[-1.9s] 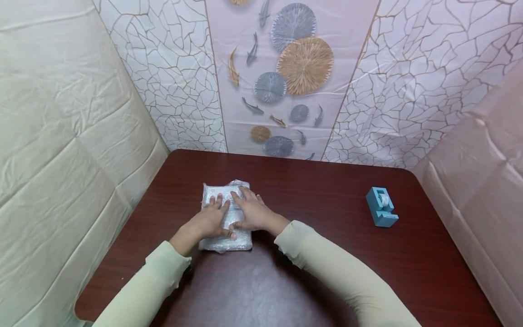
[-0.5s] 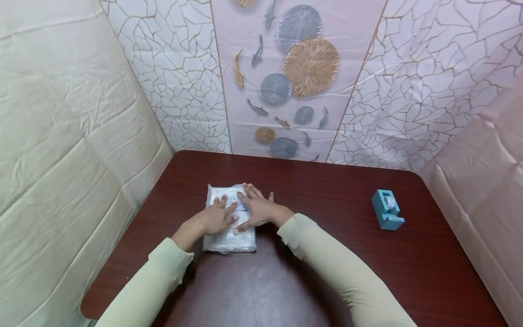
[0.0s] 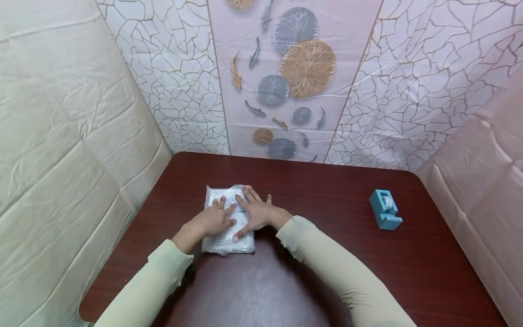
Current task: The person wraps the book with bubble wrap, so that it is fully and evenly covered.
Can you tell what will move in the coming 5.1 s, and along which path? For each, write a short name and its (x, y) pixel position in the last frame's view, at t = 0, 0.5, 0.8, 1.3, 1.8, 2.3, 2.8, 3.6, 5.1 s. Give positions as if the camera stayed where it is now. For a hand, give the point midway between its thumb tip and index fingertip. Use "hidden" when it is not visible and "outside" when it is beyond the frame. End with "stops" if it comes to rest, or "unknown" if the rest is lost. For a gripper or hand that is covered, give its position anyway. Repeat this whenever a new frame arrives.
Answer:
left hand: (242, 211) (241, 212) (236, 211) (235, 217) (234, 220) unknown

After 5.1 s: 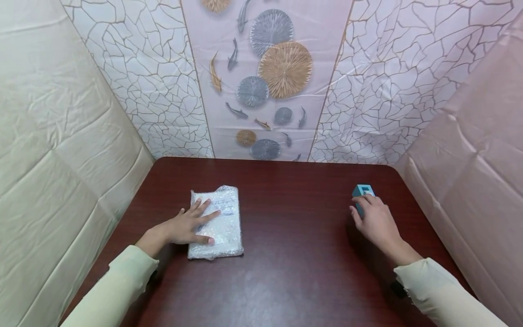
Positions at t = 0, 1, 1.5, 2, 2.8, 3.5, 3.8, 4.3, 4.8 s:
right hand: (355, 204) (378, 207) (378, 208) (376, 208) (374, 211) (380, 214) (378, 217) (377, 218) (373, 212)

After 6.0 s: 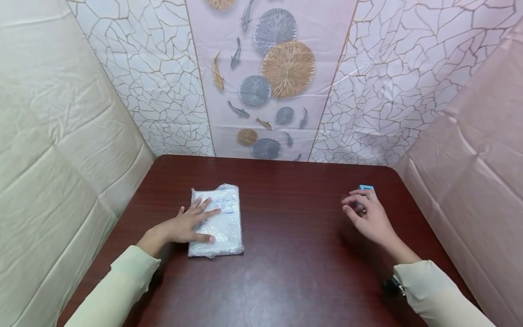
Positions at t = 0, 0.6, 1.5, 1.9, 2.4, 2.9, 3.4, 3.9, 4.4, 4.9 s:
strip of clear tape: (346, 199) (312, 192) (296, 192) (276, 196) (251, 205) (227, 213) (216, 215) (211, 216) (208, 216) (207, 216)
right hand: (347, 206) (316, 200) (300, 201) (280, 205) (257, 214) (234, 218) (222, 222) (216, 224) stops

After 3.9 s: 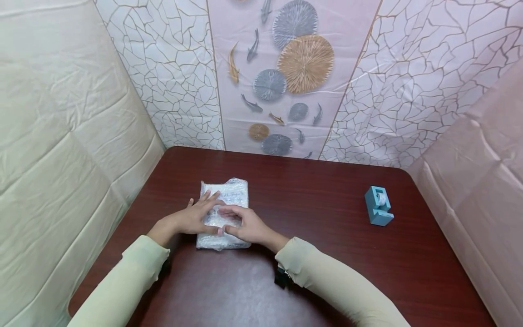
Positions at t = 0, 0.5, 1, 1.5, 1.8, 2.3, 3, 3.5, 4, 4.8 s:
left hand: (230, 216) (229, 213) (226, 211) (226, 207) (226, 207) (228, 206) (226, 201) stops
right hand: (226, 218) (223, 219) (223, 221) (223, 219) (224, 219) (225, 219) (228, 214) (225, 216) (231, 209) (232, 212)

